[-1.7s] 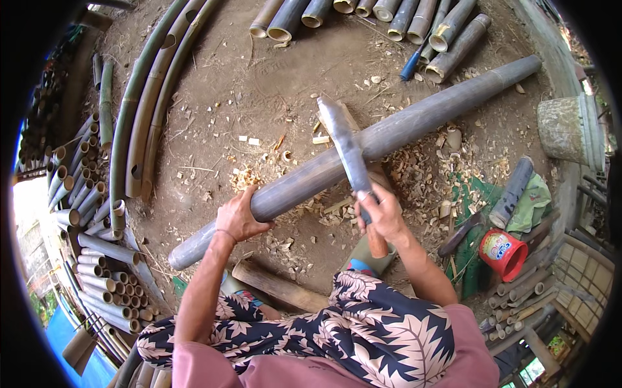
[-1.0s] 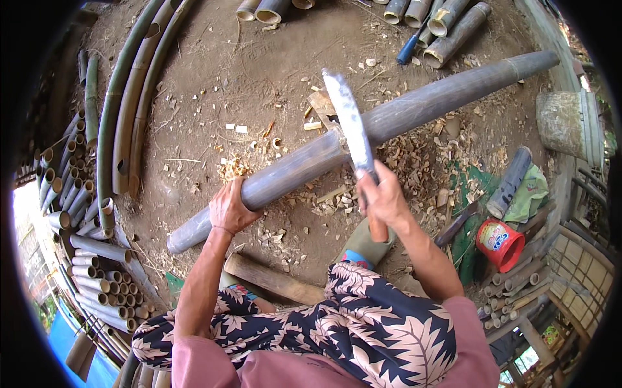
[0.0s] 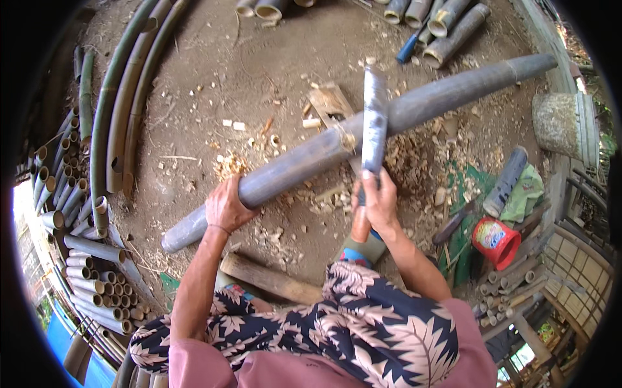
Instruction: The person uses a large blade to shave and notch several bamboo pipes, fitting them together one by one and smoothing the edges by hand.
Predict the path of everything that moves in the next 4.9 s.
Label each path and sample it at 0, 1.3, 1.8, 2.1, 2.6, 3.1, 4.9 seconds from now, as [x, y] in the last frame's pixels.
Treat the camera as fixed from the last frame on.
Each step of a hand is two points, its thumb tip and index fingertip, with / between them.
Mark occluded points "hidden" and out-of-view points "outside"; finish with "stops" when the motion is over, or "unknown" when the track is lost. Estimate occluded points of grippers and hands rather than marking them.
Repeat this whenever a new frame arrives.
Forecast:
machete with wooden handle: [372, 148] [402, 130] [386, 130] [374, 136] [341, 152] [345, 145] [360, 126]
left hand: [255, 202]/[241, 173] [252, 208]/[237, 179] [251, 207]/[237, 177] [252, 207]/[238, 178] [251, 209]/[237, 179] [247, 210]/[234, 180] [231, 229]/[223, 195]
right hand: [365, 172]/[361, 174] [380, 145]/[376, 148] [379, 148]/[376, 156] [368, 157]/[363, 161] [344, 179]/[342, 179] [346, 171]/[343, 176] [359, 156]/[376, 163]

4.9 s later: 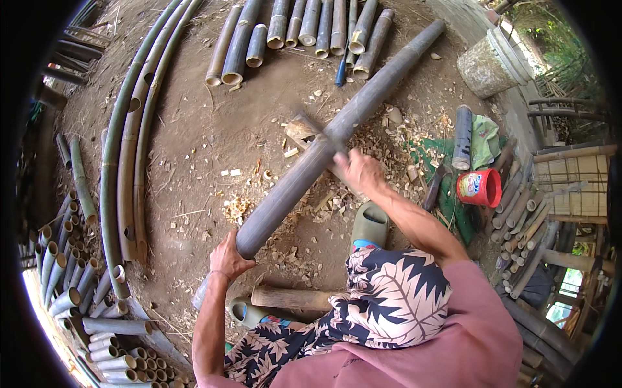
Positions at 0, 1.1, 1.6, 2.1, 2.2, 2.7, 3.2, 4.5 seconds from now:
machete with wooden handle: [328, 142] [320, 173] [318, 177] [321, 173] [343, 135] [338, 142] [336, 140] [354, 122]
left hand: [251, 262]/[236, 235] [265, 260]/[249, 235] [268, 257]/[250, 230] [272, 261]/[259, 233] [273, 261]/[262, 233] [278, 255]/[259, 227] [277, 255]/[267, 228] [282, 248]/[261, 216]
right hand: [335, 163]/[351, 166] [336, 172]/[352, 167] [335, 167]/[352, 166] [340, 169]/[357, 167] [346, 156]/[362, 158] [345, 161]/[360, 160] [344, 158]/[360, 159] [347, 151]/[361, 159]

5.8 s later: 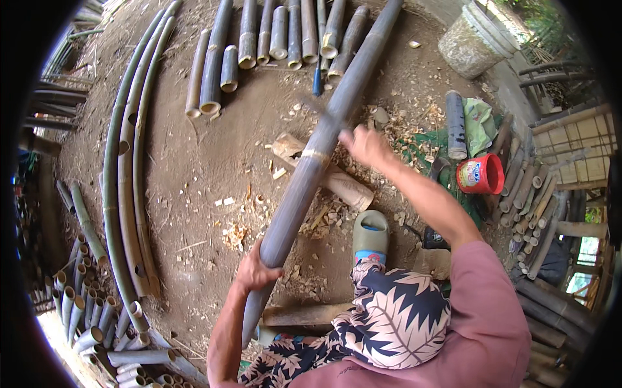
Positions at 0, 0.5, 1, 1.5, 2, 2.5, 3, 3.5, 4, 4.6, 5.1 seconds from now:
long gray bamboo pole: [312, 163] [293, 184] [301, 175] [299, 184] [297, 182] [300, 183] [301, 180] [302, 183] [304, 180] stops
machete with wooden handle: [335, 123] [393, 113] [358, 122] [341, 141] [338, 135] [348, 125] [348, 116] [355, 114] [358, 112] [350, 116] [361, 105]
left hand: [281, 274]/[260, 241] [228, 343]/[204, 322] [266, 254]/[247, 232] [257, 270]/[238, 247] [259, 271]/[240, 247] [268, 258]/[241, 231] [274, 254]/[254, 225] [273, 254]/[250, 225] [278, 252]/[258, 222] [279, 244]/[258, 217] [280, 241]/[261, 213]
right hand: [345, 140]/[361, 148] [400, 131]/[408, 137] [367, 137]/[380, 145] [351, 149]/[365, 152] [354, 137]/[369, 141] [355, 139]/[368, 141] [355, 135]/[369, 138] [353, 134]/[369, 137] [362, 125]/[374, 133] [356, 137]/[368, 141] [367, 122]/[376, 133]

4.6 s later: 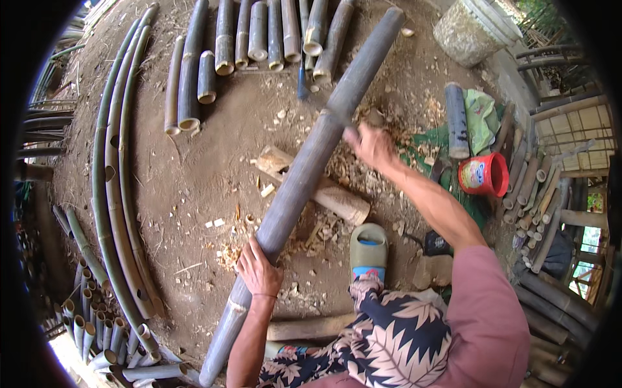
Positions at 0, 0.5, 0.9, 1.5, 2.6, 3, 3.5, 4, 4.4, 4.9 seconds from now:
machete with wooden handle: [340, 120] [351, 107] [346, 116] [361, 98] [346, 119] [346, 120] [339, 124] [337, 140] [370, 126] [341, 146]
left hand: [274, 262]/[249, 237] [274, 260]/[253, 231] [275, 258]/[248, 229] [275, 256]/[254, 225] [284, 239]/[263, 214] [285, 236]/[262, 212] [281, 234]/[261, 212] [279, 251]/[255, 218] [269, 265]/[248, 240] [268, 268]/[247, 246]
right hand: [347, 144]/[361, 146] [358, 127]/[370, 137] [356, 131]/[368, 139] [354, 127]/[369, 138] [357, 137]/[373, 144] [355, 127]/[376, 133] [353, 128]/[374, 134] [344, 160]/[364, 148] [373, 128]/[368, 134] [350, 146]/[349, 152]

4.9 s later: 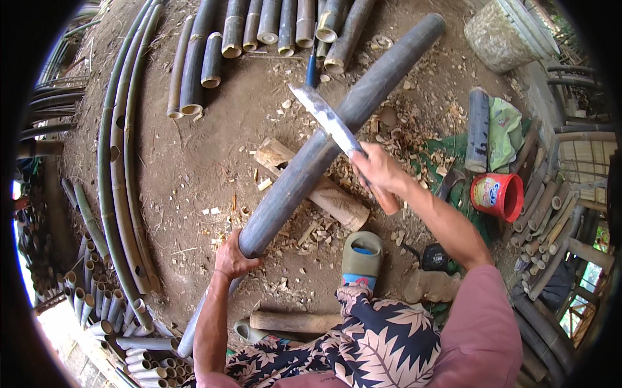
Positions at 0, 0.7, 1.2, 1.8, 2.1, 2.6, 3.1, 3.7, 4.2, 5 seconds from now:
machete with wooden handle: [347, 144] [349, 147] [310, 176] [331, 141] [346, 117] [368, 109] [318, 179] [360, 124] [379, 141] [371, 120]
left hand: [260, 259]/[243, 234] [261, 256]/[243, 232] [262, 255]/[242, 231] [264, 253]/[245, 227] [263, 254]/[244, 227] [262, 245]/[241, 216] [270, 234]/[247, 213] [267, 237]/[247, 211] [261, 247]/[238, 224] [293, 211]/[268, 187]
right hand: [357, 145]/[355, 151] [356, 154]/[357, 164] [335, 186]/[327, 162] [352, 163]/[345, 139] [352, 155]/[347, 133] [368, 131]/[382, 113] [336, 179]/[354, 172] [352, 144]/[368, 150] [378, 168]/[380, 151] [363, 146]/[359, 149]

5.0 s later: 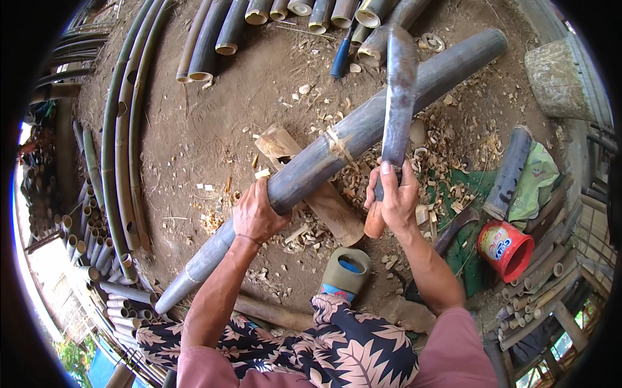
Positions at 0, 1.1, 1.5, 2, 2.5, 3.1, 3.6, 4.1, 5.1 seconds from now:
long gray bamboo pole: [298, 176] [298, 180] [299, 178] [298, 180] [297, 181] [298, 181] [297, 183] [280, 192] [215, 233]
machete with wooden handle: [395, 138] [390, 137] [351, 157] [404, 134] [397, 131] [382, 146] [381, 147] [464, 102] [443, 192]
left hand: [286, 209]/[266, 179] [286, 208]/[268, 181] [286, 207]/[268, 180] [286, 208]/[268, 180] [285, 209]/[268, 180] [286, 208]/[268, 180] [288, 209]/[270, 182] [306, 207]/[293, 168] [183, 273]/[175, 242]
right hand: [376, 167]/[371, 166] [378, 159]/[373, 162] [368, 173]/[364, 178] [377, 161]/[374, 166] [384, 158]/[381, 160] [366, 172]/[366, 177] [363, 178]/[362, 180] [459, 138]/[462, 116] [432, 218]/[448, 211]

